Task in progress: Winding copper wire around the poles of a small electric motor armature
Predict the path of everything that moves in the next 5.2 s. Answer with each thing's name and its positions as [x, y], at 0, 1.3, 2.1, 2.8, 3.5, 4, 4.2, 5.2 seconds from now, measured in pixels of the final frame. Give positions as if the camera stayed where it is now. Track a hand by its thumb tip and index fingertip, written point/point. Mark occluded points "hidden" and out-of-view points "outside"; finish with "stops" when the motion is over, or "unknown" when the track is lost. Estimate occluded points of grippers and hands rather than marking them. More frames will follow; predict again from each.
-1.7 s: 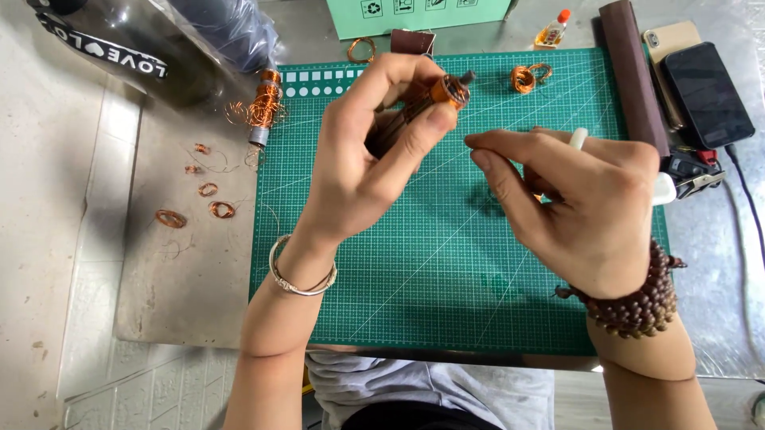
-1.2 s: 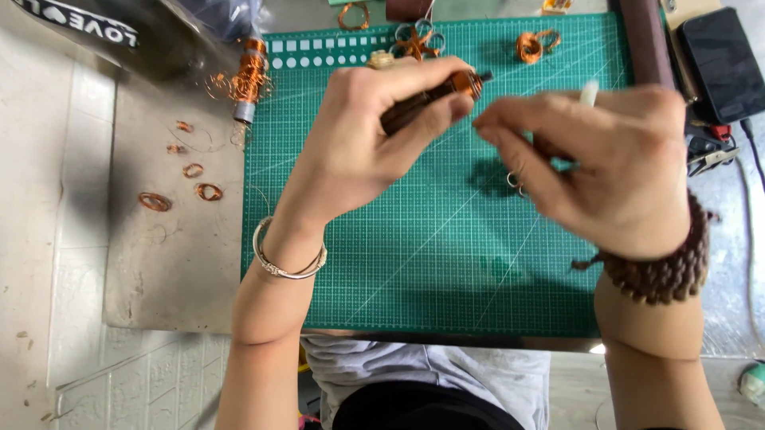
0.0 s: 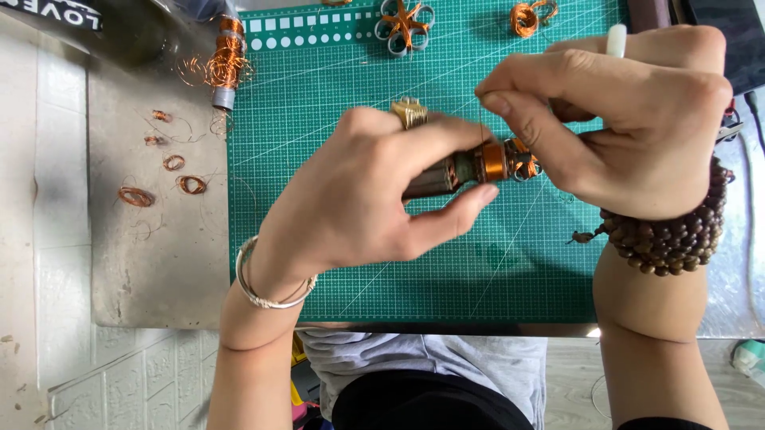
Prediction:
motor armature with copper commutator: [464, 170] [397, 99] [426, 156] [463, 180] [391, 98] [448, 143] [455, 159] [480, 201]
thin copper wire strand: [483, 115] [445, 133] [457, 123] [467, 114] [441, 109] [461, 123] [470, 128] [472, 115]
left hand: [496, 194]/[492, 157] [434, 115]/[418, 56] [465, 173]/[454, 129] [470, 178]/[447, 162] [442, 128]/[408, 50] [460, 138]/[438, 122] [466, 152]/[440, 134] [475, 191]/[441, 194]
right hand: [489, 82]/[493, 89] [464, 148]/[462, 139] [486, 150]/[474, 133] [474, 96]/[482, 103] [454, 110]/[455, 107] [475, 125]/[482, 103] [484, 134]/[491, 122] [472, 85]/[482, 100]

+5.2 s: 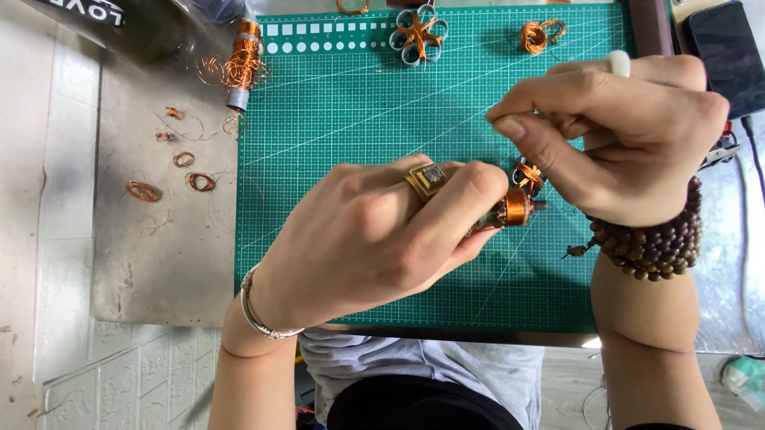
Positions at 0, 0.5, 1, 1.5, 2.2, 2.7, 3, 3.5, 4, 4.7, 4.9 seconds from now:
motor armature with copper commutator: [500, 211] [501, 209] [502, 219] [495, 191] [430, 99] [466, 169] [487, 186] [497, 213] [487, 190] [423, 103] [440, 115]
thin copper wire strand: [493, 129] [502, 128] [500, 148] [479, 114] [461, 134] [476, 141] [486, 146] [483, 151] [477, 139] [468, 122] [472, 129]
left hand: [494, 201]/[462, 203] [480, 193]/[467, 205] [472, 194]/[469, 215] [484, 205]/[476, 174] [448, 112]/[436, 62] [473, 158]/[453, 138] [484, 176]/[472, 150] [497, 208]/[466, 185] [474, 188]/[470, 153] [453, 129]/[445, 56] [448, 134]/[449, 81]
right hand: [493, 101]/[503, 115] [509, 98]/[515, 102] [510, 110]/[511, 111] [487, 92]/[494, 104] [475, 139]/[480, 139] [485, 147]/[497, 135] [501, 134]/[500, 135] [488, 135]/[497, 138] [476, 128]/[475, 127] [485, 122]/[484, 128] [477, 146]/[492, 143]

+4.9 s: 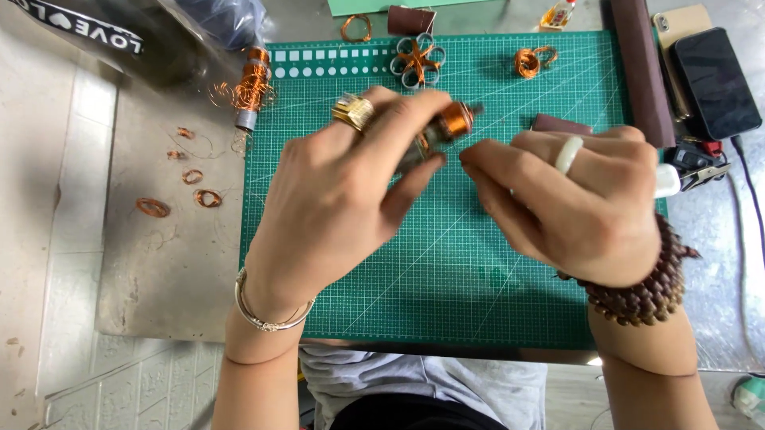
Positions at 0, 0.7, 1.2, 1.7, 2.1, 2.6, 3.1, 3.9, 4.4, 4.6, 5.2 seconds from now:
motor armature with copper commutator: [433, 135] [478, 204] [493, 228] [419, 125] [430, 136] [482, 222] [517, 242] [521, 245] [440, 165] [433, 132] [453, 147]
thin copper wire strand: [463, 147] [476, 169] [477, 176] [495, 142] [493, 144] [516, 127] [517, 138] [505, 149] [527, 143] [518, 141] [494, 133]
left hand: [440, 152]/[441, 104] [475, 199]/[462, 175] [495, 242]/[486, 198] [462, 149]/[455, 108] [430, 119]/[445, 99] [516, 252]/[501, 198] [527, 256]/[497, 228] [524, 263]/[507, 224] [471, 186]/[466, 144] [463, 145]/[462, 110] [455, 125]/[472, 105]
right hand: [468, 163]/[483, 160] [491, 161]/[492, 155] [488, 158]/[491, 166] [509, 127]/[506, 139] [512, 133]/[510, 143] [511, 118]/[508, 122] [512, 126]/[517, 131] [504, 134]/[509, 143] [507, 160]/[495, 136] [486, 150]/[502, 132] [513, 146]/[513, 139]

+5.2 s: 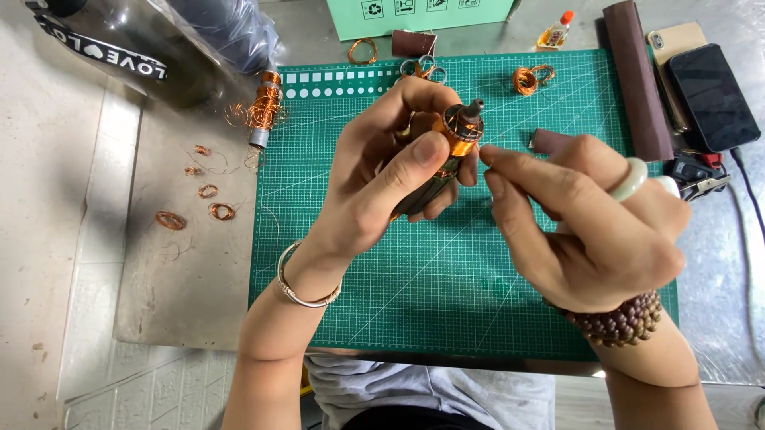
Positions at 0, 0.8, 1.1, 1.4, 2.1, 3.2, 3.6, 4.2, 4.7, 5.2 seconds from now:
motor armature with copper commutator: [440, 161] [454, 156] [458, 150] [457, 152] [455, 150] [470, 148] [482, 187] [501, 222] [504, 241] [459, 220]
thin copper wire strand: [480, 148] [477, 160] [476, 164] [475, 168] [471, 170] hidden hidden [496, 187] [496, 199] [467, 162]
left hand: [439, 142]/[458, 123] [437, 146]/[493, 113] [444, 158]/[485, 127] [448, 164]/[478, 128] [454, 170]/[485, 125] [462, 151]/[464, 113] [491, 186]/[477, 155] [503, 230]/[485, 186] [499, 258]/[485, 207] [474, 240]/[466, 180]
right hand: [498, 160]/[498, 153] [498, 171]/[502, 163] [496, 177]/[502, 165] [495, 184]/[498, 170] [495, 183]/[494, 174] [492, 170]/[490, 170] [503, 160]/[502, 168] [519, 179]/[518, 181] [511, 181]/[513, 186] [480, 144]/[477, 159]

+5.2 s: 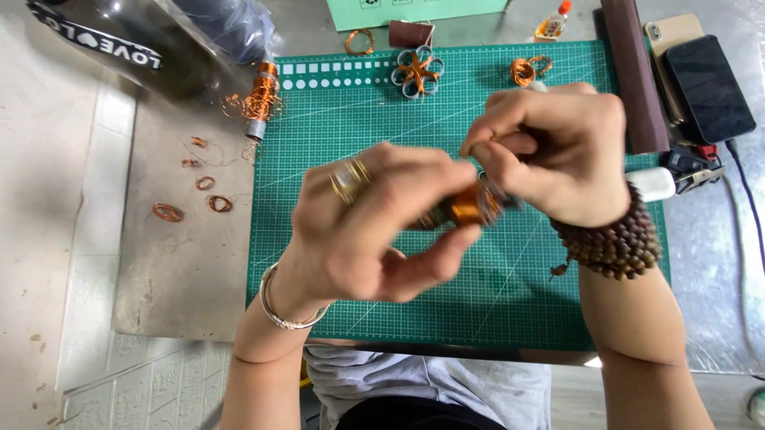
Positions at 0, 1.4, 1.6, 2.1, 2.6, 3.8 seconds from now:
motor armature with copper commutator: [454, 209] [154, 148] [210, 155] [392, 153] [402, 186] [450, 261]
thin copper wire strand: [464, 153] [491, 65] hidden hidden hidden hidden
left hand: [470, 229]/[462, 169] [152, 167]/[138, 104] [242, 171]/[221, 109] [427, 158]/[424, 129] [421, 188]/[420, 193] [449, 266]/[441, 247]
right hand: [476, 135]/[473, 151] [500, 60]/[498, 73] [496, 75]/[485, 49] [441, 138]/[449, 150] [441, 209]/[438, 201] [463, 234]/[464, 233]

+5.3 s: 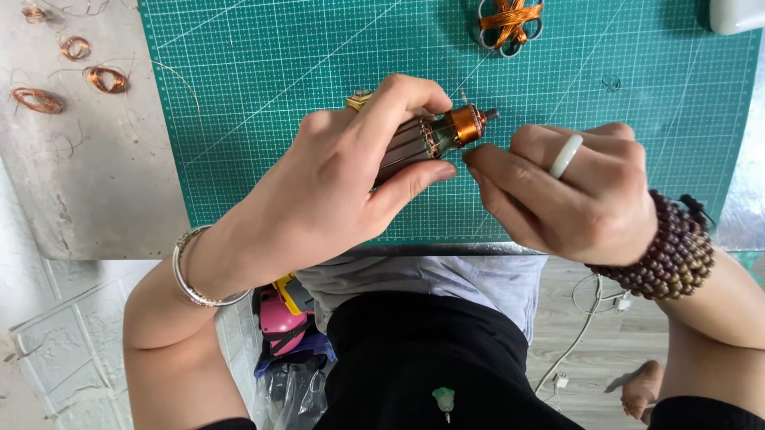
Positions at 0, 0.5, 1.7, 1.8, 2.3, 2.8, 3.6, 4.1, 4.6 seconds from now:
motor armature with copper commutator: [428, 139] [443, 177] [463, 212] [462, 215] [467, 204] [460, 185] [453, 209] [422, 170] [428, 158]
left hand: [448, 172]/[438, 112] [454, 196]/[436, 160] [474, 228]/[443, 197] [476, 228]/[441, 198] [467, 206]/[461, 180] [455, 210]/[463, 158] [461, 228]/[455, 180] [452, 186]/[452, 159] [456, 173]/[457, 145]
right hand: [477, 168]/[474, 155] [511, 145]/[489, 151] [468, 145]/[474, 145] [469, 149]/[472, 142] [501, 174]/[492, 160] [498, 246]/[485, 211] [470, 119]/[480, 122] [481, 147]/[475, 139] [475, 150]/[477, 129]

